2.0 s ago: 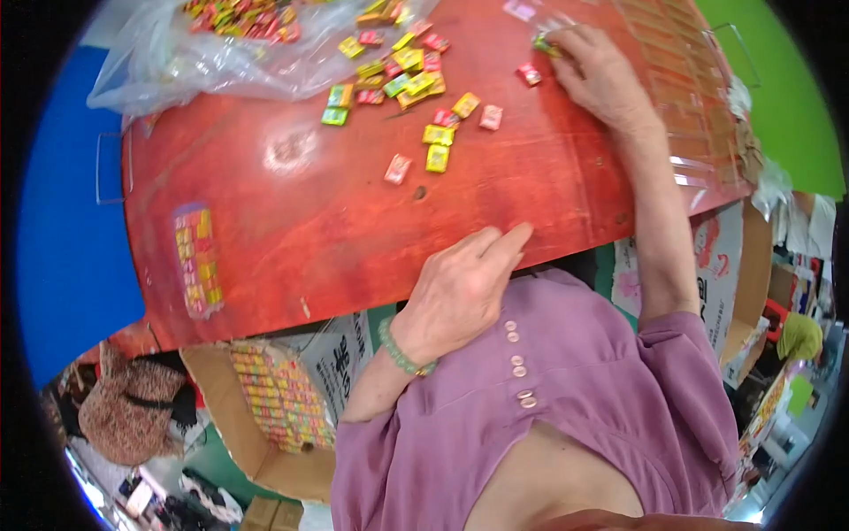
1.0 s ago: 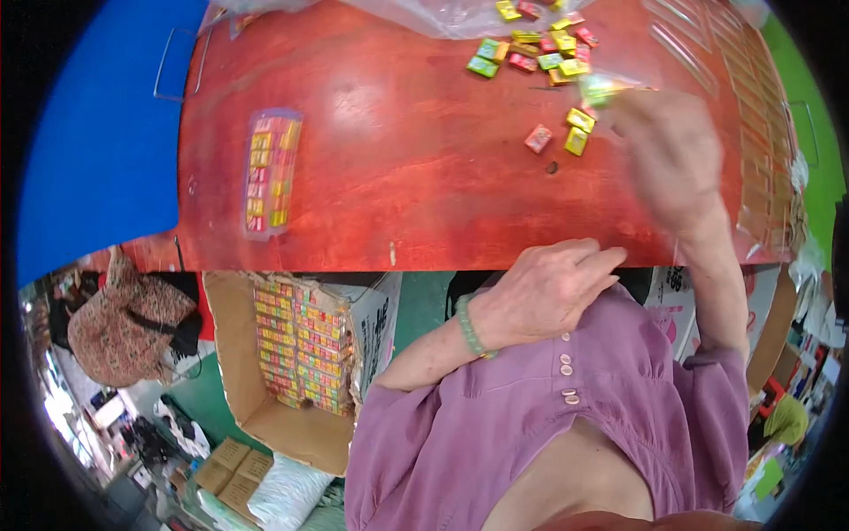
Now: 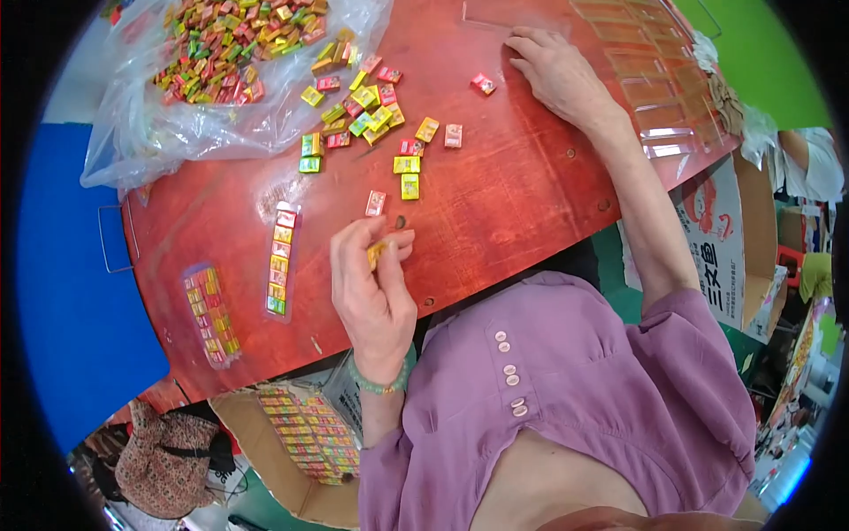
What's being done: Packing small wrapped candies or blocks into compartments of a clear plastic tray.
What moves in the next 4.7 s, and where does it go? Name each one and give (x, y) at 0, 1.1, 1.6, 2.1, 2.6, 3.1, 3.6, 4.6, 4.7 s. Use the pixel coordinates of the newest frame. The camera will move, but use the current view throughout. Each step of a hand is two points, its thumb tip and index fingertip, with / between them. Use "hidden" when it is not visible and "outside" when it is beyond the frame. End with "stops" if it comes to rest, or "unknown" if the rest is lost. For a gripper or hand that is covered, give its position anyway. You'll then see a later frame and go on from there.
clear plastic tray: (515, 19) (481, 51) stops
row of yellow, pink and red wrapped candies: (409, 169) (409, 169) (410, 169) (414, 180) (418, 186) (410, 171) (398, 163) (455, 150) (460, 140)
left hand: (387, 245)/(380, 219) (357, 230)/(339, 209) (380, 229)/(359, 194) (407, 217)/(387, 190) (428, 218)/(407, 198) (412, 213)/(395, 189) (402, 188)/(372, 149) (446, 162)/(437, 137) (450, 154)/(443, 129)
right hand: (519, 57)/(513, 43) (491, 134)/(483, 103) (464, 151)/(451, 122) (445, 174)/(433, 153) (438, 182)/(425, 162) (442, 164)/(431, 145) (424, 151)/(394, 125) (482, 155)/(467, 130) (488, 148)/(473, 122)

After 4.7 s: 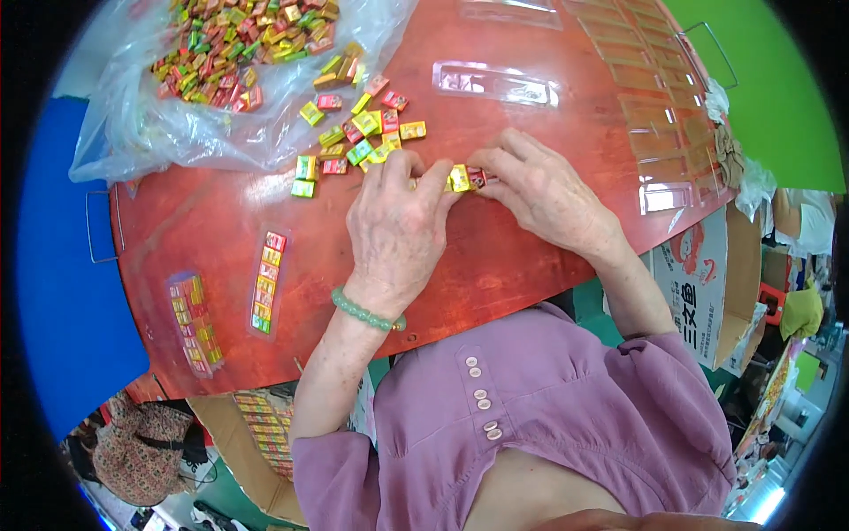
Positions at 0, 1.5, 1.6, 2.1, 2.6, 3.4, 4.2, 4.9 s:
clear plastic tray: (496, 84) (499, 88) (499, 91) (491, 96) (465, 94) (502, 115) (502, 115) (515, 118)
row of yellow, pink and red wrapped candies: (459, 178) (499, 86) (499, 89) (485, 92) (456, 86) (495, 110) (501, 112) (515, 117)
left hand: (448, 190)/(444, 165) (478, 108)/(473, 71) (480, 115)/(472, 71) (457, 100)/(467, 44) (439, 96)/(446, 26) (475, 118)/(475, 76) (478, 132)/(476, 94) (466, 133)/(484, 75)
right hand: (486, 187)/(475, 160) (523, 109)/(523, 82) (519, 121)/(522, 85) (507, 118)/(514, 70) (469, 89)/(461, 70) (533, 109)/(545, 107) (524, 122)/(524, 109) (530, 142)/(533, 86)

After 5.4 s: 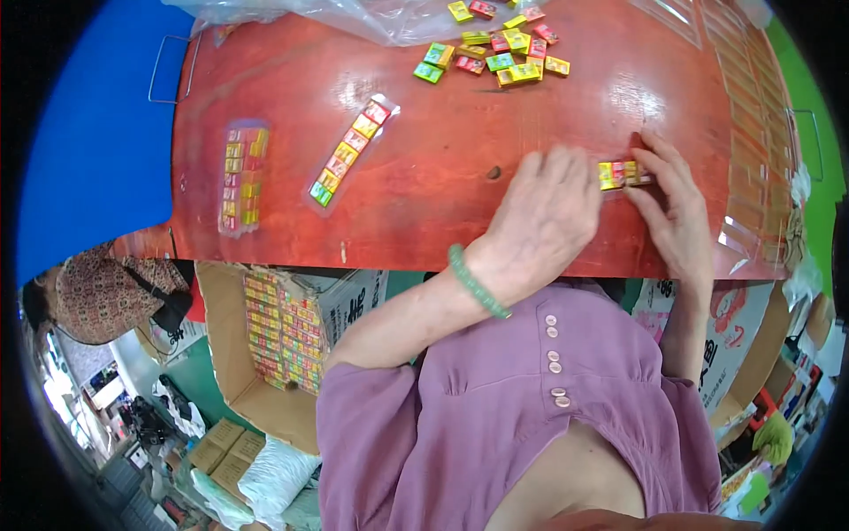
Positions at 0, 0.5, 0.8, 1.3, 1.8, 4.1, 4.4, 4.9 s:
clear plastic tray: (613, 174) (415, 175) (396, 174) (358, 137) (333, 138) (299, 164) stops
row of yellow, pink and red wrapped candies: (613, 174) (415, 175) (396, 174) (358, 138) (333, 134) (298, 164) stops
row of yellow, red and green wrapped candies: (524, 72) (524, 72) (524, 72) (524, 72) (524, 77) (561, 125) (571, 142) (564, 163)
left hand: (569, 208)/(578, 176) (391, 231)/(369, 186) (369, 227)/(343, 185) (355, 190)/(317, 143) (341, 168)/(322, 128) (515, 145)/(534, 117) (524, 157)/(538, 125) (514, 166)/(515, 130)
right hand: (634, 192)/(635, 144) (533, 188)/(530, 141) (439, 158)/(436, 128) (403, 124)/(400, 97) (531, 85)/(533, 49) (579, 130)/(588, 111) (591, 135)/(601, 117) (590, 168)/(584, 140)

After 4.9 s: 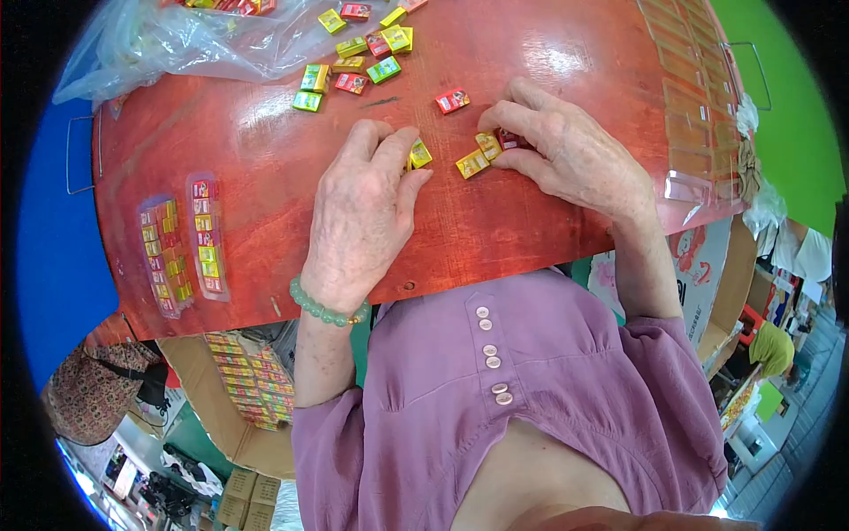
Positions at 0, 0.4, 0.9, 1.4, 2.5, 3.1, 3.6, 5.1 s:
row of yellow, red and green wrapped candies: (471, 159) (472, 164) (467, 158) (463, 171) (473, 167) (426, 165) (448, 171) (400, 172)
left hand: (417, 176)/(410, 137) (428, 182)/(423, 150) (446, 197)/(449, 150) (443, 201)/(430, 153) (451, 187)/(450, 155) (406, 190)/(395, 159) (434, 199)/(422, 152) (386, 201)/(373, 165)
right hand: (502, 155)/(490, 126) (502, 187)/(509, 158) (484, 172)/(482, 134) (485, 182)/(472, 145) (460, 113)/(450, 86) (447, 172)/(456, 140) (484, 193)/(472, 136) (430, 158)/(418, 140)

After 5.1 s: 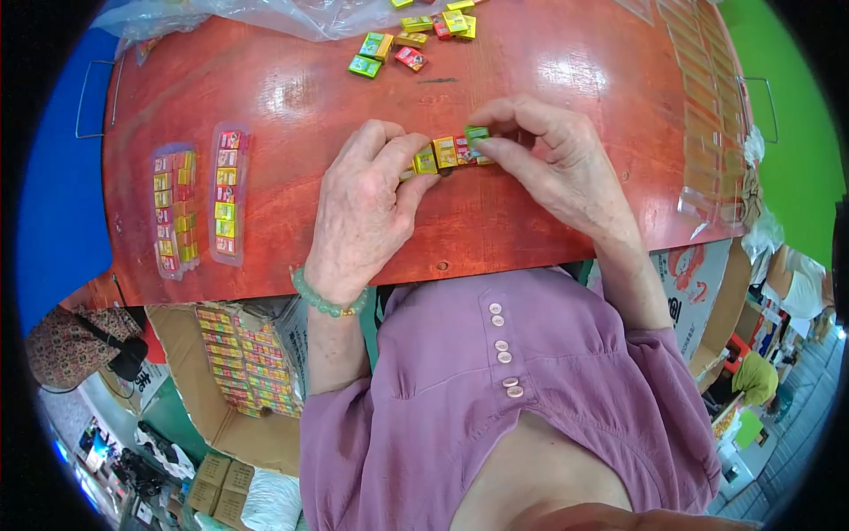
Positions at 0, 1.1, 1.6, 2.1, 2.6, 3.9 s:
clear plastic tray: outside outside outside outside (606, 1) outside
row of yellow, red and green wrapped candies: (448, 151) (434, 161) (498, 122) (619, 1) outside outside
left hand: (426, 180)/(421, 140) (407, 186)/(415, 140) (463, 138)/(476, 104) (594, 3)/outside outside (567, 3)/outside
right hand: (483, 141)/(473, 122) (454, 182)/(447, 138) (504, 147)/(513, 118) (618, 17)/(625, 5) (610, 7)/outside (618, 29)/(620, 25)

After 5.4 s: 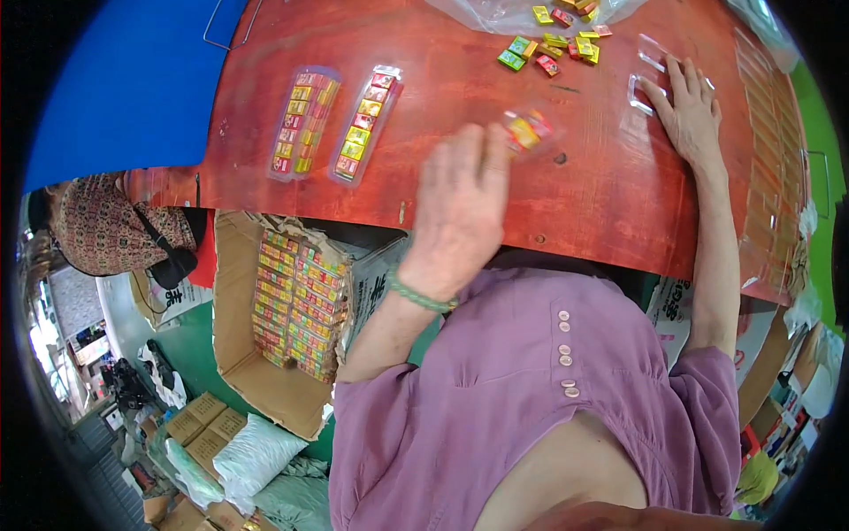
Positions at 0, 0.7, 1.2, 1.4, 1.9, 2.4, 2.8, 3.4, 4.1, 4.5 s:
clear plastic tray: (523, 131) (368, 108) (359, 122) stops
group of empty clear plastic trays: (661, 93) (659, 143) (671, 136) (686, 141) stops
row of yellow, red and green wrapped candies: (523, 131) (366, 107) (357, 121) stops
handful of wrapped candies: hidden hidden hidden hidden outside outside (543, 45) (532, 62) (555, 87) (545, 100)
left hand: (489, 182)/(496, 127) (372, 131)/(347, 106) (549, 86)/(538, 35) (566, 105)/(560, 54) (526, 35)/(508, 13) (523, 29)/outside (513, 33)/outside (510, 38)/(514, 19) (517, 116)/(510, 69) (523, 146)/(515, 92)
right hand: (647, 86)/(672, 55) (632, 139)/(664, 96) (655, 134)/(680, 95) (658, 103)/(667, 68) outside outside (498, 8)/outside (539, 94)/(536, 55) (548, 155)/(538, 114) (550, 165)/(541, 133)

